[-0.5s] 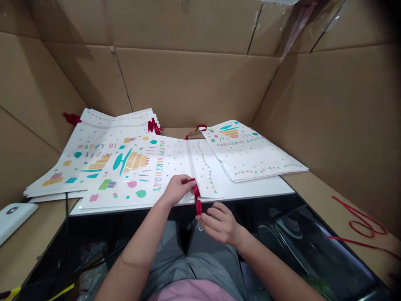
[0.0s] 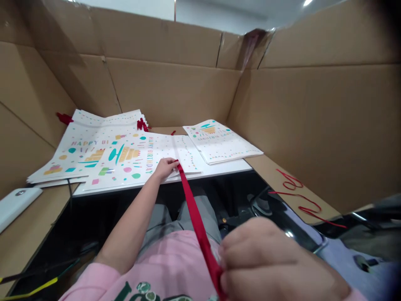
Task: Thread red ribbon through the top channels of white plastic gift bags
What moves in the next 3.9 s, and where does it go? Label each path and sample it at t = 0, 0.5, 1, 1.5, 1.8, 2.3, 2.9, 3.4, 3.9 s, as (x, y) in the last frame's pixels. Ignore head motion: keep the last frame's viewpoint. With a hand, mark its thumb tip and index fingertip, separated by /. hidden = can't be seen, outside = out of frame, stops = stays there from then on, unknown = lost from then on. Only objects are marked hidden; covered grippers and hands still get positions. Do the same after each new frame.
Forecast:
white Happy Birthday gift bag: (141, 159) (144, 161) (148, 159) (149, 159) (150, 159) (150, 160) (149, 161) (147, 161) (145, 160)
red satin ribbon: (195, 219) (187, 194) (189, 192) (191, 207) (187, 194) (184, 193) (182, 192) (183, 190) (178, 192)
long metal threading needle: (191, 184) (206, 170) (197, 173) (206, 186) (199, 211) (198, 213) (196, 212) (190, 211) (186, 216)
left hand: (181, 162)/(179, 165) (181, 175)/(180, 172) (180, 188)/(178, 180) (185, 182)/(180, 179) (185, 183)/(180, 179) (185, 184)/(181, 180) (184, 183)/(180, 181) (182, 185)/(180, 185) (180, 188)/(174, 181)

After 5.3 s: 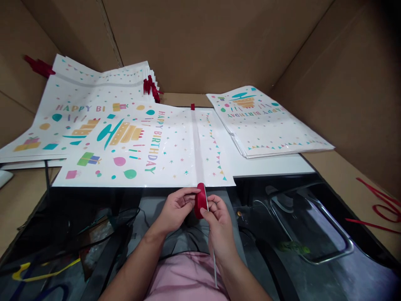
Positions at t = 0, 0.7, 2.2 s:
red satin ribbon: (200, 201) (200, 201) (193, 192)
long metal threading needle: (210, 230) (210, 232) (207, 210)
left hand: (198, 202)/(200, 191) (197, 201)/(197, 195) (192, 182)/(190, 185)
right hand: (201, 207)/(206, 200) (201, 207)/(208, 200) (202, 202)/(197, 197)

